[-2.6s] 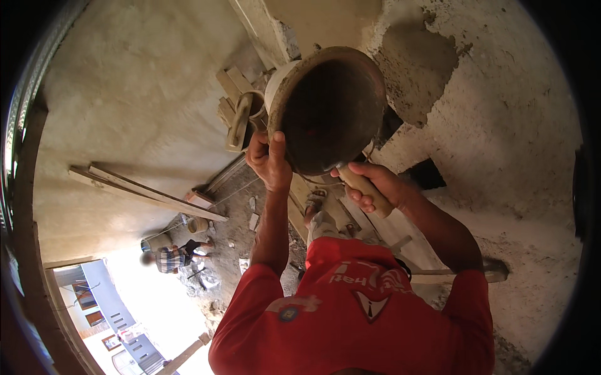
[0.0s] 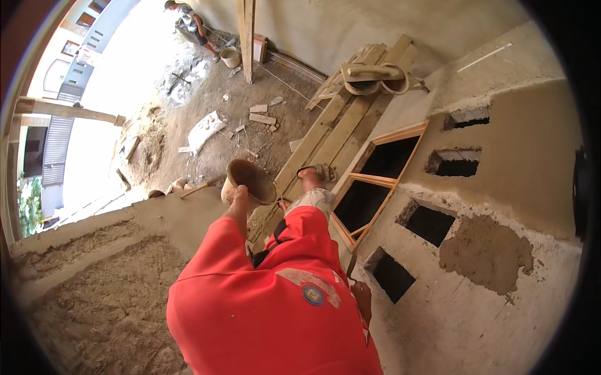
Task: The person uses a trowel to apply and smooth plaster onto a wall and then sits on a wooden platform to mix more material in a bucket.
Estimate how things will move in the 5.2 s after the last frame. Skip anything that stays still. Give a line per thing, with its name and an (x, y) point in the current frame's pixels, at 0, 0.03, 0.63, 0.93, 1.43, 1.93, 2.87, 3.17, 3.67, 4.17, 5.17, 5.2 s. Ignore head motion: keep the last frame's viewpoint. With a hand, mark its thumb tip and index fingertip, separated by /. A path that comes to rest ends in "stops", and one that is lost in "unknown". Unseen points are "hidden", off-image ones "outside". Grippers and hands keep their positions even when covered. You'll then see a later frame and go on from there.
empty cement-stained bucket: (250, 183) (249, 184) (262, 139) (228, 94) (239, 105) stops
metal trowel with wooden handle: (352, 272) (354, 270) (368, 252) (375, 235) (374, 221) (375, 231) (390, 201) (407, 189) (403, 196) (425, 132) (391, 109) (391, 108)
left hand: (245, 187)/(239, 189) (243, 189)/(238, 191) (246, 150)/(243, 154) (212, 97)/(204, 105) (285, 148)/(285, 151) (284, 119)/(285, 120) (309, 98)/(310, 94) (306, 88)/(307, 90) (318, 105)/(317, 104) (341, 62)/(342, 65) (364, 82)/(362, 76) (363, 81)/(362, 76)
right hand: (356, 285)/(356, 283) (357, 283)/(358, 281) (372, 260)/(374, 259) (376, 245)/(377, 247) (377, 233)/(377, 236) (376, 238)/(373, 242) (394, 198)/(392, 203) (410, 181)/(409, 185) (403, 194)/(403, 193) (427, 122)/(426, 127) (392, 109)/(389, 112) (393, 108)/(389, 111)

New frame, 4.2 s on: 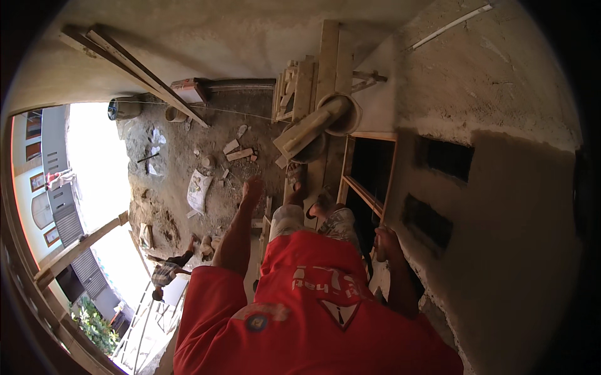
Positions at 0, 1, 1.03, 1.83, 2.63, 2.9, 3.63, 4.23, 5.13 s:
metal trowel with wooden handle: (376, 247) (338, 193) (338, 191) (359, 197) (351, 144) (306, 111) (304, 126) (297, 132) (284, 136)
wooden plastering float: (309, 129) (304, 124) (303, 124) (293, 72) (310, 80) stops
dark bucket of mortar: (306, 147) (306, 147) (306, 147) (306, 147) (306, 147) (292, 140) stops
left hand: (261, 181)/(264, 178) (297, 143)/(292, 135) (296, 142)/(291, 135) (295, 77)/(292, 72) (290, 111)/(290, 113) (284, 123)/(286, 121) (283, 129)/(285, 118) (273, 148)/(275, 145) (275, 151)/(277, 147)
right hand: (378, 230)/(378, 232) (339, 208)/(336, 208) (339, 207)/(337, 207) (355, 213)/(350, 213) (351, 155)/(353, 150) (318, 121)/(316, 114) (325, 132)/(320, 125) (307, 138)/(305, 135) (302, 141)/(298, 138)

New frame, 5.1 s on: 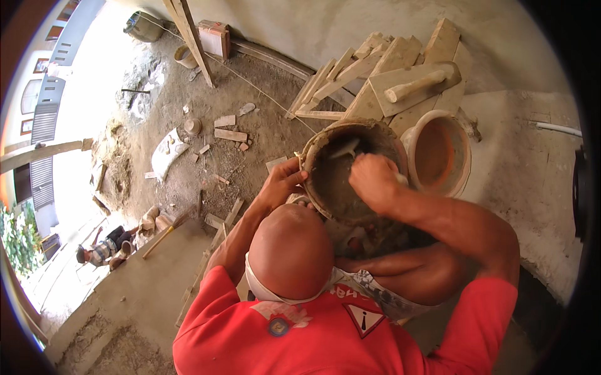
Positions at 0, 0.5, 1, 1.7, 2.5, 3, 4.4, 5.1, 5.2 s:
metal trowel with wooden handle: (355, 154) (399, 150) (349, 171) (384, 190) (377, 189) (385, 195) (354, 141) stops
pale water bucket with orange interior: (438, 156) (438, 156) (438, 156) (438, 156) (438, 156) (438, 156) (446, 171) (442, 168) (442, 167)
left hand: (308, 172)/(314, 166) (308, 165)/(315, 162) (307, 167)/(314, 156) (307, 164)/(312, 141) (308, 165)/(313, 144) (345, 179)/(360, 150) (356, 155)/(359, 138) stops
right hand: (375, 185)/(370, 172) (424, 176)/(419, 167) (371, 207)/(364, 187) (395, 208)/(400, 207) (379, 218)/(381, 210) (458, 189)/(466, 194) (450, 214)/(452, 202) (449, 213)/(456, 198) (449, 213)/(456, 199)

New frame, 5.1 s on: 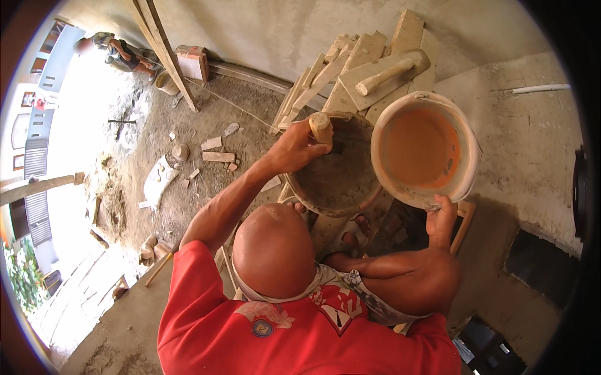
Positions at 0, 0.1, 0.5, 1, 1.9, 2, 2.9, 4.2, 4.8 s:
metal trowel with wooden handle: (323, 134) (322, 134) (322, 132) (348, 200) (353, 176) stops
dark bucket of mortar: (335, 165) (335, 165) (335, 165) (335, 165) (337, 168) (329, 170) (340, 195) outside outside
pale water bucket with orange interior: (424, 150) (423, 150) (422, 149) (426, 144) (416, 131) stops
left hand: (324, 149)/(331, 132) (323, 149)/(330, 132) (323, 149)/(330, 132) (341, 209)/(355, 198) (279, 159)/(275, 151) (276, 162)/(272, 156) (314, 176)/(310, 180) outside outside
right hand: (439, 196)/(445, 180) (439, 196)/(445, 181) (439, 198)/(446, 181) (437, 184)/(436, 173) (424, 173)/(411, 172) (416, 192)/(411, 192) outside outside outside

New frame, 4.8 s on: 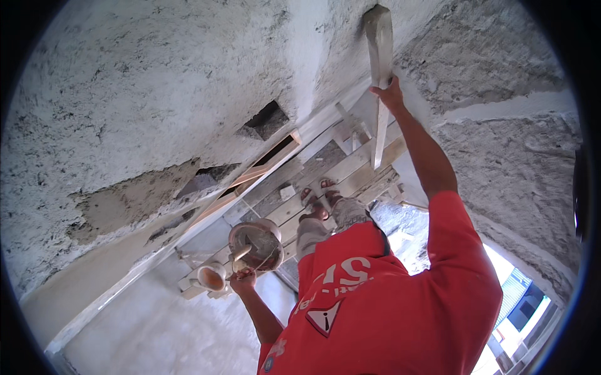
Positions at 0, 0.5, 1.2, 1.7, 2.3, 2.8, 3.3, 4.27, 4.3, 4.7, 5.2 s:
metal trowel with wooden handle: (246, 249) (246, 249) (246, 249) (246, 249) (246, 249) (246, 249) (246, 249) (306, 213) (305, 212) (318, 222) (314, 233)
dark bucket of mortar: (255, 247) (275, 249) (310, 253) (326, 261) (323, 242) (314, 225) (313, 208) (310, 201) stops
long screed bar: (382, 89) (424, 89) (445, 66) (426, 73) (424, 79) (424, 79) (424, 79) hidden hidden hidden hidden
left hand: (233, 272)/(237, 275) (263, 267)/(263, 270) (294, 286)/(300, 285) (321, 284)/(324, 285) (321, 256)/(325, 254) (316, 236)/(319, 235) (320, 206)/(320, 205) (319, 219)/(312, 226) (318, 218)/(312, 225) (320, 214)/(312, 222) (326, 218)/(325, 218)
right hand: (371, 89)/(392, 75) (414, 96)/(427, 84) (432, 70)/(442, 63) (418, 62)/(433, 54) (419, 140)/(416, 132) (412, 111)/(408, 108) (332, 156)/(327, 155) (307, 190)/(303, 190) (306, 189)/(302, 189) (312, 191)/(305, 192) (305, 203)/(304, 201)

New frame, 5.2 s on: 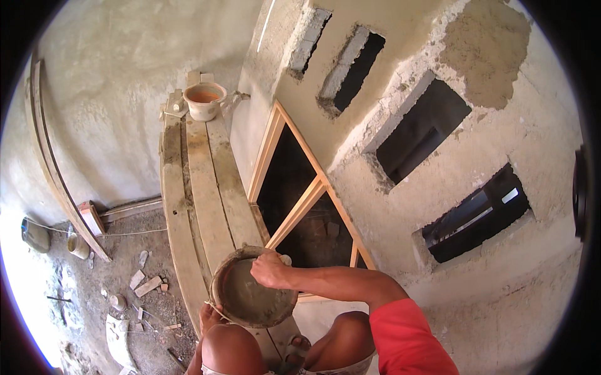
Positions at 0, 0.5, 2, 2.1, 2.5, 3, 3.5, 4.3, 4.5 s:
metal trowel with wooden handle: (268, 262) (250, 289) (196, 281) (202, 287) (231, 277) (204, 277) (194, 301) (186, 300) (195, 301)
left hand: (218, 305)/(217, 302) (210, 287)/(211, 290) (218, 288)/(220, 286) (218, 287)/(218, 282) (217, 286)/(211, 276) (220, 290)/(218, 283) (218, 275)/(219, 269) (222, 305)/(223, 307) (217, 295)/(218, 296)
right hand: (266, 276)/(268, 274) (286, 294)/(286, 288) (285, 288)/(284, 284) (299, 292)/(297, 286) (309, 278)/(310, 266) (271, 265)/(271, 262) (279, 282)/(275, 277) (271, 283)/(262, 274) (283, 282)/(279, 276)

